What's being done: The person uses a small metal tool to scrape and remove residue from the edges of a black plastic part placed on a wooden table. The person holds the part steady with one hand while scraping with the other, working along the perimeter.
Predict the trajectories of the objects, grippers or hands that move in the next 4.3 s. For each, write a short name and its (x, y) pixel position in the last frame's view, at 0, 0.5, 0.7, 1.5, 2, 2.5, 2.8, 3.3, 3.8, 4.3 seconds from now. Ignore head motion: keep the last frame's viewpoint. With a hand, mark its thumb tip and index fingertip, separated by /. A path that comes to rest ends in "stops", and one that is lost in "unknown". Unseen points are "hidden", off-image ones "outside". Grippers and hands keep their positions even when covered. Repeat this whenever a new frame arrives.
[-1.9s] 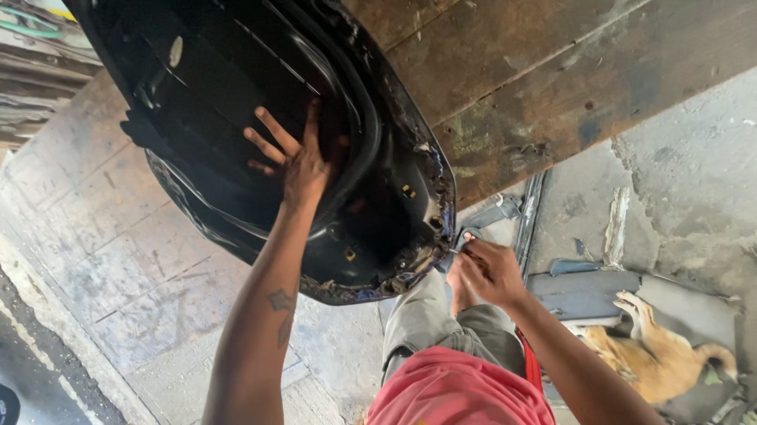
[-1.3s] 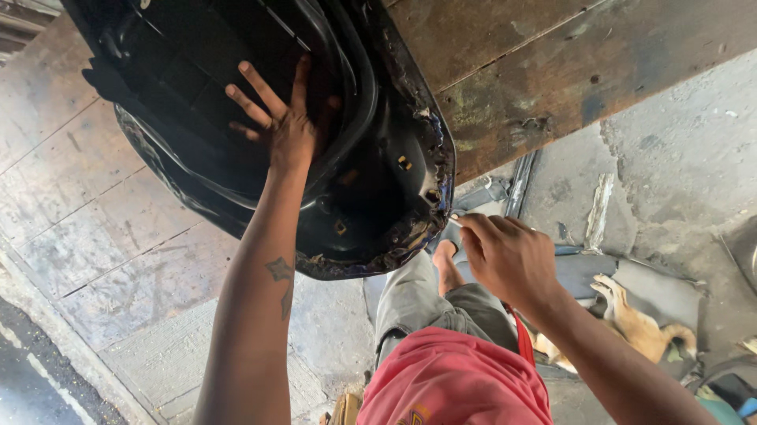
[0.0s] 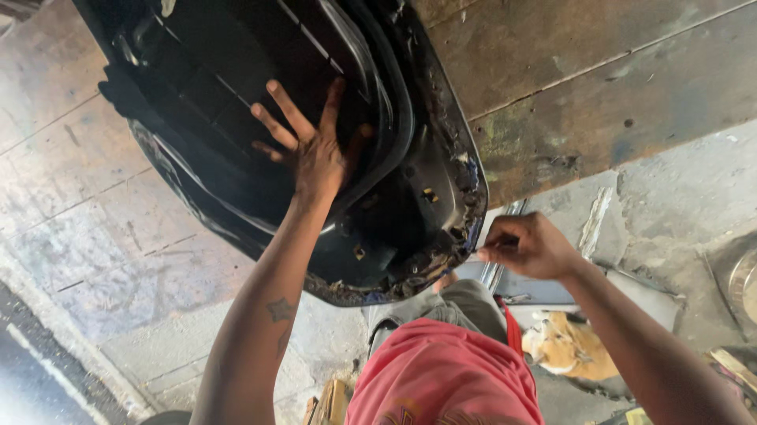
small metal scraping tool: (479, 251) (489, 259) (487, 271) (481, 248) (483, 266) (476, 247) (464, 242) (475, 272) (464, 267) hidden
black plastic seat base: (300, 120) (292, 119) (292, 118) (300, 118) (294, 124) (289, 124) (289, 123) (297, 129) (290, 127) (293, 135)
left hand: (369, 123)/(337, 83) (367, 124)/(330, 77) (366, 124)/(331, 76) (367, 122)/(338, 81) (369, 124)/(335, 79) (362, 122)/(328, 81) (352, 117)/(327, 77) (338, 120)/(331, 86) (335, 114)/(324, 79) (319, 111)/(320, 80)
right hand: (484, 253)/(493, 246) (484, 268)/(499, 270) (479, 268)/(495, 273) (469, 254)/(485, 248) (479, 269)/(484, 273) (452, 250)/(481, 264) (463, 251)/(478, 265) (469, 277)/(474, 287) (450, 265)/(466, 280) (493, 332)/(517, 313)

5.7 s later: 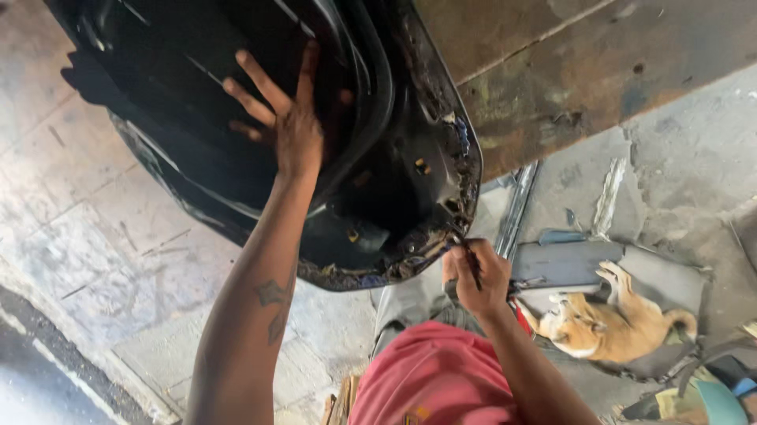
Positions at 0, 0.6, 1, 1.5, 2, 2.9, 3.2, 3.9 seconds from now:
small metal scraping tool: (466, 249) (467, 223) (464, 224) (466, 240) (447, 250) (465, 212) (475, 211) (478, 238)
black plastic seat base: (279, 102) (270, 77) (277, 73) (267, 87) (279, 89) (284, 78) (285, 81) (279, 74)
left hand: (341, 88)/(309, 45) (338, 74)/(303, 26) (342, 74)/(312, 34) (319, 70)/(296, 30) (307, 83)/(312, 34) (340, 71)/(337, 39) (323, 72)/(335, 42) (312, 66)/(324, 33)
right hand: (454, 236)/(457, 242) (464, 224)/(472, 224) (463, 230)/(465, 235) (464, 245)/(474, 241) (448, 253)/(453, 241) (471, 223)/(479, 216) (475, 220)/(485, 212) (476, 238)/(481, 236)

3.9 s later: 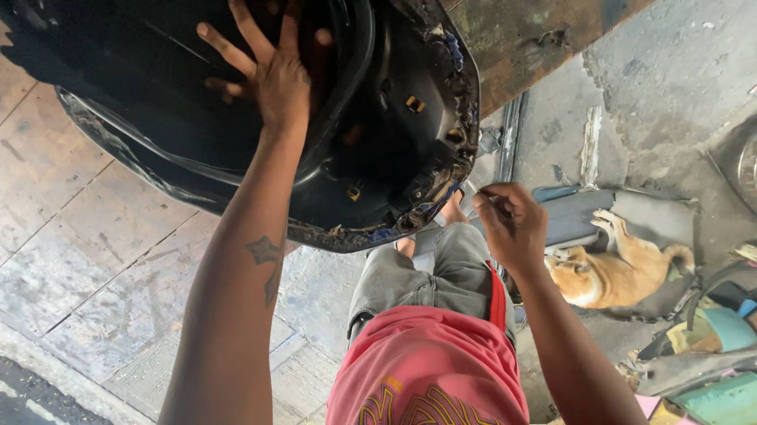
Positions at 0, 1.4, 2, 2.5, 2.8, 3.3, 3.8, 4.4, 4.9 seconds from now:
small metal scraping tool: (483, 198) (471, 174) (451, 186) (464, 190) (461, 183) (444, 179) (454, 179) (447, 175) (457, 192)
black plastic seat base: (258, 61) (247, 53) (247, 59) (248, 48) (249, 50) (244, 51) (240, 44) (245, 36) (243, 44)
left hand: (290, 49)/(296, 12) (314, 34)/outside (316, 26)/outside (309, 33)/(288, 1) (312, 31)/outside (315, 25)/outside (305, 20)/outside (316, 24)/outside (310, 19)/outside
right hand: (480, 198)/(485, 196) (466, 178)/(472, 172) (450, 182)/(443, 183) (459, 192)/(471, 191) (459, 186)/(470, 184) (443, 181)/(436, 183) (455, 184)/(466, 182) (447, 181)/(453, 188) (455, 200)/(464, 193)

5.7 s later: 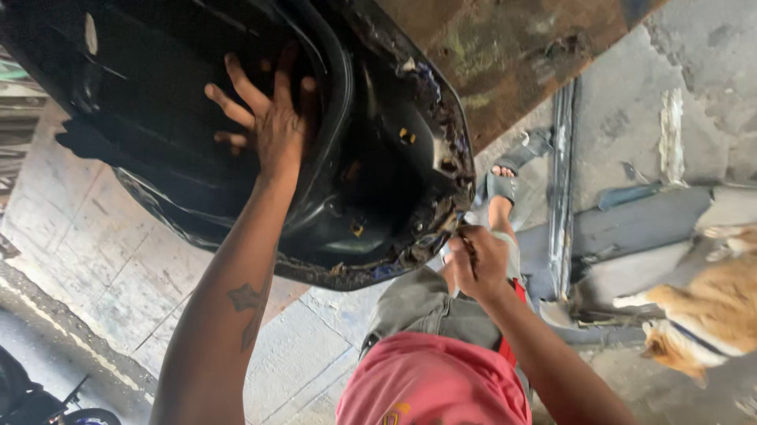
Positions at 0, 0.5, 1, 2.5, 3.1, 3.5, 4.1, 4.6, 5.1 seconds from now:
small metal scraping tool: (465, 243) (469, 264) (453, 246) (469, 235) (472, 215) (464, 229) (515, 219) (455, 191) (454, 199)
black plastic seat base: (258, 111) (266, 106) (270, 109) (263, 92) (265, 94) (262, 98) (255, 99) (257, 109) (259, 110)
left hand: (313, 81)/(293, 55) (321, 80)/(297, 50) (320, 81)/(297, 47) (320, 70)/(291, 39) (319, 69)/(286, 39) (322, 70)/(293, 36) (313, 73)/(277, 41) (312, 80)/(282, 46) (312, 79)/(292, 48)
right hand: (452, 236)/(453, 236) (462, 267)/(474, 262) (455, 256)/(464, 253) (460, 244)/(472, 238) (468, 231)/(478, 227) (462, 230)/(466, 228) (507, 235)/(502, 235) (441, 205)/(475, 213) (457, 214)/(471, 230)

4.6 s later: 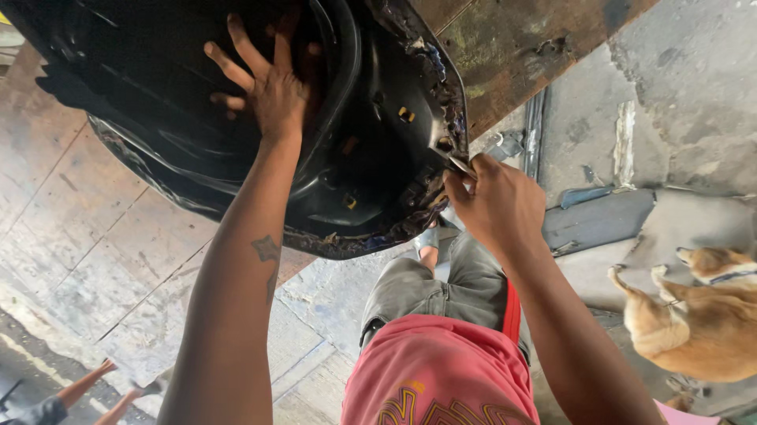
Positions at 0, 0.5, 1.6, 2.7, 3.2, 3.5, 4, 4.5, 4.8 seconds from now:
small metal scraping tool: (459, 164) (456, 173) (443, 229) (441, 230) (449, 232) (452, 232) (448, 229) (446, 223) (443, 228)
black plastic seat base: (260, 80) (261, 81) (269, 73) (271, 67) (274, 75) (283, 81) (273, 69) (271, 76) (274, 75)
left hand: (320, 52)/(287, 19) (319, 52)/(297, 21) (315, 48)/(289, 13) (303, 57)/(296, 13) (312, 48)/(295, 7) (313, 59)/(301, 17) (316, 44)/(296, 8) (329, 49)/(292, 14) (320, 49)/(298, 17)
right hand: (446, 177)/(477, 186) (460, 187)/(471, 204) (455, 229)/(471, 202) (441, 234)/(445, 227) (445, 230)/(448, 229) (450, 235)/(452, 239) (442, 233)/(450, 230) (442, 228)/(447, 226) (434, 226)/(443, 228)

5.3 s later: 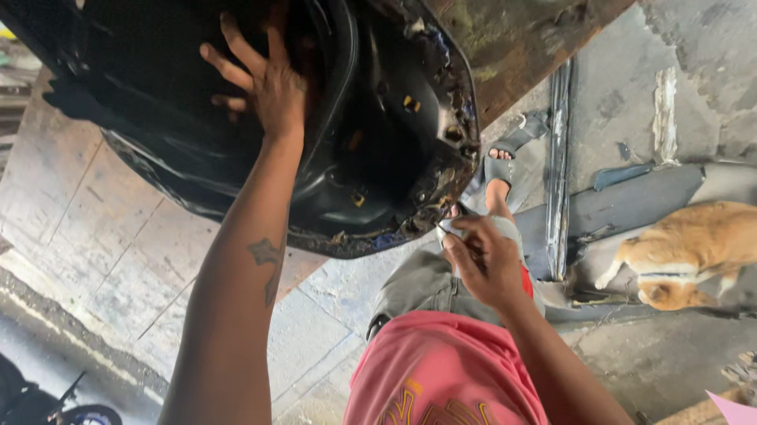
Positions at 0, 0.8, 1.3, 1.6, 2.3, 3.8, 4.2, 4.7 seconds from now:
small metal scraping tool: (450, 233) (453, 227) (440, 232) (462, 244) (451, 221) (455, 226) (443, 228) (463, 223)
black plastic seat base: (260, 76) (259, 74) (263, 69) (262, 64) (265, 69) (271, 57) (268, 70) (266, 62)
left hand: (310, 39)/(277, 10) (313, 43)/(274, 10) (293, 49)/(279, 7) (317, 34)/(279, 4) (314, 35)/outside (321, 31)/outside (324, 39)/outside (319, 38)/outside
right hand: (448, 236)/(454, 231) (452, 231)/(460, 229) (444, 236)/(440, 248) (461, 253)/(469, 248) (447, 226)/(448, 226) (452, 228)/(458, 238) (441, 229)/(428, 216) (460, 227)/(468, 221)

